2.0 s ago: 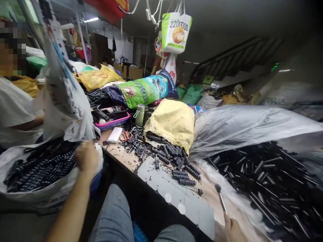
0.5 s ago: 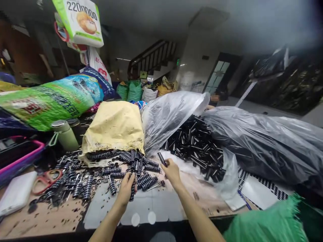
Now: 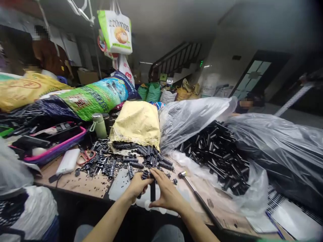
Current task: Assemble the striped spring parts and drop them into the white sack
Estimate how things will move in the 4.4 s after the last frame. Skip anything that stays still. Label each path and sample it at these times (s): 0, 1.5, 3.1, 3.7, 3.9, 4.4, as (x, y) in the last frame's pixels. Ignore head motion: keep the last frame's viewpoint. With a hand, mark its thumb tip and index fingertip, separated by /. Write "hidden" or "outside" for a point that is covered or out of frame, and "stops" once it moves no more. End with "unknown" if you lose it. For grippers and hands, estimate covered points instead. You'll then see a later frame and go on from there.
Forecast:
small hammer: (197, 196) (197, 196) (197, 196) (188, 181) (189, 176) (197, 188)
striped spring part: (143, 183) (154, 190) outside hidden hidden hidden
black plastic sleeve: (153, 189) (157, 191) outside hidden hidden hidden
left hand: (154, 177)/(150, 178) (156, 196)/(160, 185) (6, 202)/outside (126, 145)/(129, 143) (127, 145)/(131, 142) (155, 186)/(165, 179)
right hand: (152, 209)/(153, 171) (156, 200)/(160, 181) unknown

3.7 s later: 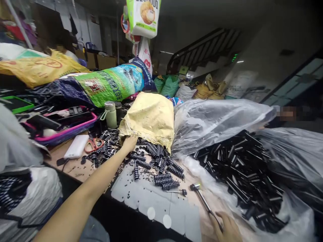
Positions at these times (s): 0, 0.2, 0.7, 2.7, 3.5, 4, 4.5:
small hammer: (207, 206) (210, 202) (220, 221) stops
striped spring part: hidden hidden (159, 196) (157, 204) (157, 201) (160, 215) (160, 212)
black plastic sleeve: hidden hidden hidden hidden (176, 223) (165, 214) (163, 213)
left hand: (134, 141)/(138, 139) (135, 141)/(140, 138) (161, 196)/(173, 190) (151, 191)/(156, 188) (163, 191)/(165, 185) (170, 196)/(171, 200) (166, 197)/(169, 200)
right hand: (211, 214)/(214, 211) (204, 194)/(205, 192) (208, 157)/(207, 158) unknown

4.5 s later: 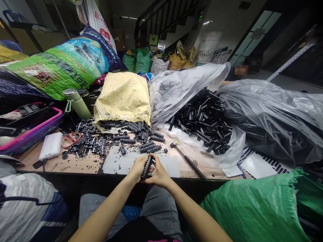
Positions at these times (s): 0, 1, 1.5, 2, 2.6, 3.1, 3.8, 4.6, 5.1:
small hammer: (187, 159) (168, 165) (163, 161) (172, 157) (180, 152) (185, 161) stops
striped spring part: (146, 167) (150, 161) (142, 158) outside hidden hidden hidden hidden hidden
black plastic sleeve: (148, 167) (152, 160) (144, 157) outside hidden hidden hidden hidden hidden
striped spring part: hidden hidden hidden hidden hidden (130, 153) (140, 157) (139, 162) (135, 159)
black plastic sleeve: hidden hidden hidden hidden hidden (169, 125) (149, 154) (153, 156) (148, 157)
left hand: (149, 157)/(152, 158) (151, 168)/(153, 159) (140, 162)/(144, 153) outside (124, 126)/(123, 126) (133, 152)/(132, 151) (146, 148)/(145, 148) (137, 166)/(138, 161) (137, 148)/(139, 145)
right hand: (145, 182)/(151, 154) (170, 172)/(168, 177) (166, 169)/(166, 172) unknown

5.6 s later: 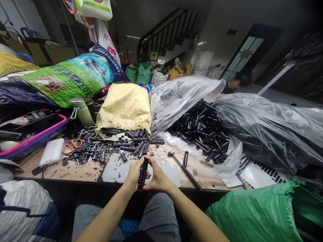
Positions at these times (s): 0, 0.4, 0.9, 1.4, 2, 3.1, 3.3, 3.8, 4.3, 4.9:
small hammer: (184, 169) (184, 169) (179, 164) (159, 171) (186, 165) (194, 171) stops
striped spring part: (141, 175) (147, 169) (147, 169) (147, 169) (92, 157) hidden hidden hidden hidden hidden
black plastic sleeve: (144, 173) (148, 168) (149, 168) (149, 168) (93, 156) hidden hidden hidden hidden hidden
black plastic sleeve: (186, 159) (186, 159) (186, 159) (186, 159) (186, 159) (140, 174) (147, 175) hidden hidden (147, 168)
striped spring part: hidden hidden hidden hidden hidden hidden hidden (146, 136) (144, 136) (131, 158)
left hand: (145, 159)/(147, 161) (147, 169)/(149, 162) (142, 173)/(149, 166) (151, 178)/(150, 166) (96, 165)/(100, 154) (139, 170)/(136, 175) (147, 170)/(145, 174) (148, 141)/(149, 140) (146, 139)/(147, 134) (134, 146)/(137, 143)
right hand: (142, 190)/(146, 157) (142, 182)/(147, 161) (178, 162)/(178, 164) (157, 172)/(156, 178) (182, 162)/(185, 166) (138, 199)/(142, 164) (145, 193)/(146, 163) unknown

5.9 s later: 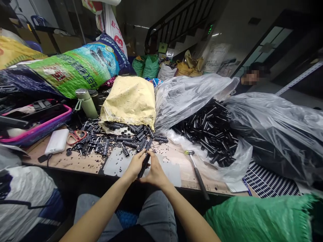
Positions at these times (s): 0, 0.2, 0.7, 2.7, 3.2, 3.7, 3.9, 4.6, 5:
small hammer: (197, 173) (197, 173) (183, 170) (179, 155) (179, 155) (185, 164) (187, 169) stops
black plastic sleeve: (145, 165) (153, 166) (151, 166) hidden hidden hidden hidden hidden hidden
striped spring part: (143, 165) (152, 166) (149, 165) hidden hidden hidden hidden hidden hidden
striped spring part: hidden hidden hidden hidden hidden (141, 149) (151, 161) (151, 150) (148, 156)
black plastic sleeve: hidden hidden hidden hidden hidden hidden (187, 137) (158, 148) (154, 175)
left hand: (148, 156)/(150, 154) (149, 169)/(154, 161) (143, 169)/(152, 164) (74, 138)/(74, 134) (120, 126)/(123, 128) (143, 148)/(146, 150) (153, 163)/(156, 162) (159, 149)/(155, 150) (147, 154)/(147, 159)
right hand: (142, 178)/(148, 153) (153, 173)/(158, 157) (184, 173)/(183, 178) unknown

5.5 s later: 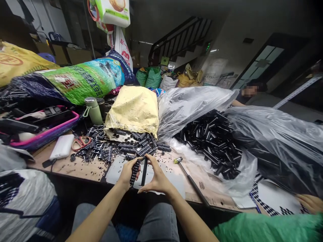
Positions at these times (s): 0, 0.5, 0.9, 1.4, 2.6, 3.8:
small hammer: (191, 180) (191, 180) (191, 180) (184, 178) hidden (185, 174)
striped spring part: (134, 172) (141, 179) (152, 176) (152, 174) outside hidden
black plastic sleeve: (144, 171) (144, 177) (153, 175) (154, 173) outside hidden
left hand: (139, 159)/(142, 159) (145, 163)/(147, 166) (151, 180)/(153, 168) (144, 178)/(153, 173) (4, 185)/outside (138, 142)/(137, 143)
right hand: (140, 194)/(148, 155) (138, 198)/(146, 161) (148, 183)/(153, 166) (186, 180)/(186, 185) unknown

